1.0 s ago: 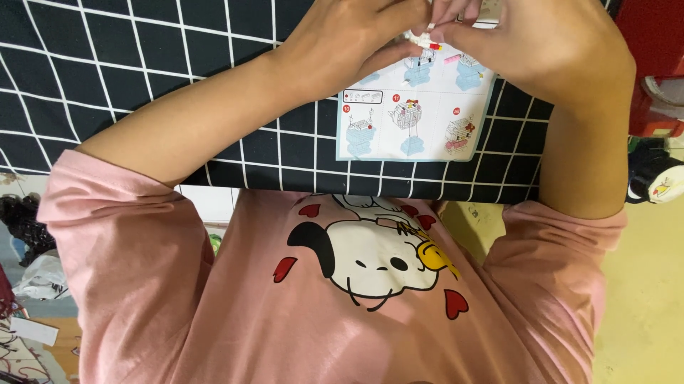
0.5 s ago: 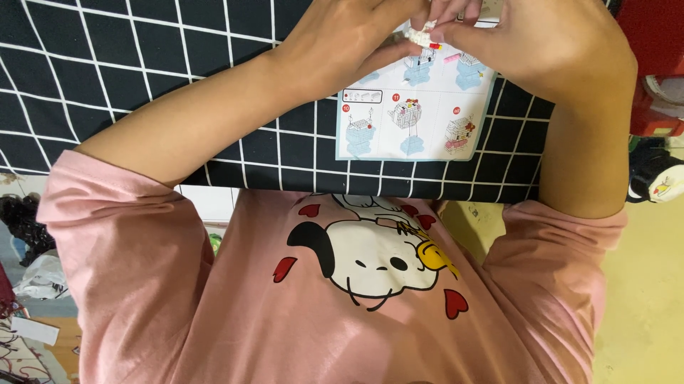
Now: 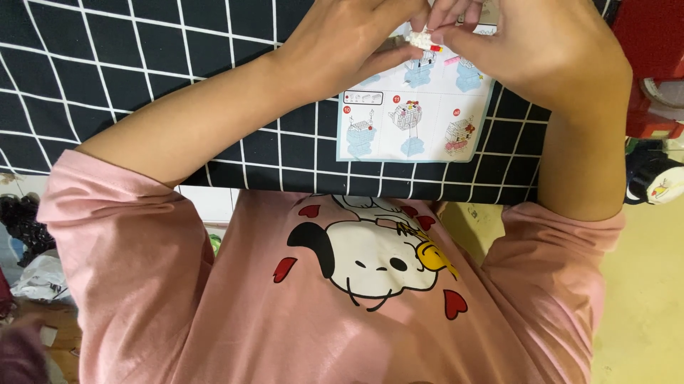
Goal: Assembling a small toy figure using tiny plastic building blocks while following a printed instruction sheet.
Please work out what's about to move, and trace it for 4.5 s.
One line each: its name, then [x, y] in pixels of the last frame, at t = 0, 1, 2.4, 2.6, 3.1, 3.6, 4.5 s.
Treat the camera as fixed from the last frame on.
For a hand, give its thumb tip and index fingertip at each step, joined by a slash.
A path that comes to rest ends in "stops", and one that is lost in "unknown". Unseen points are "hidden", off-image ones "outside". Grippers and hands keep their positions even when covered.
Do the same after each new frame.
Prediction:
left hand: [421, 46]/[412, 26] [423, 44]/[417, 27] [417, 56]/[408, 9] [417, 55]/[412, 16] [417, 31]/[422, 5] [418, 28]/[416, 10] [426, 14]/[423, 18]
right hand: [455, 32]/[445, 24] [452, 33]/[449, 19] [467, 8]/outside [470, 10]/[468, 7] [448, 20]/[435, 19] [449, 20]/[437, 22] [442, 21]/[425, 0]

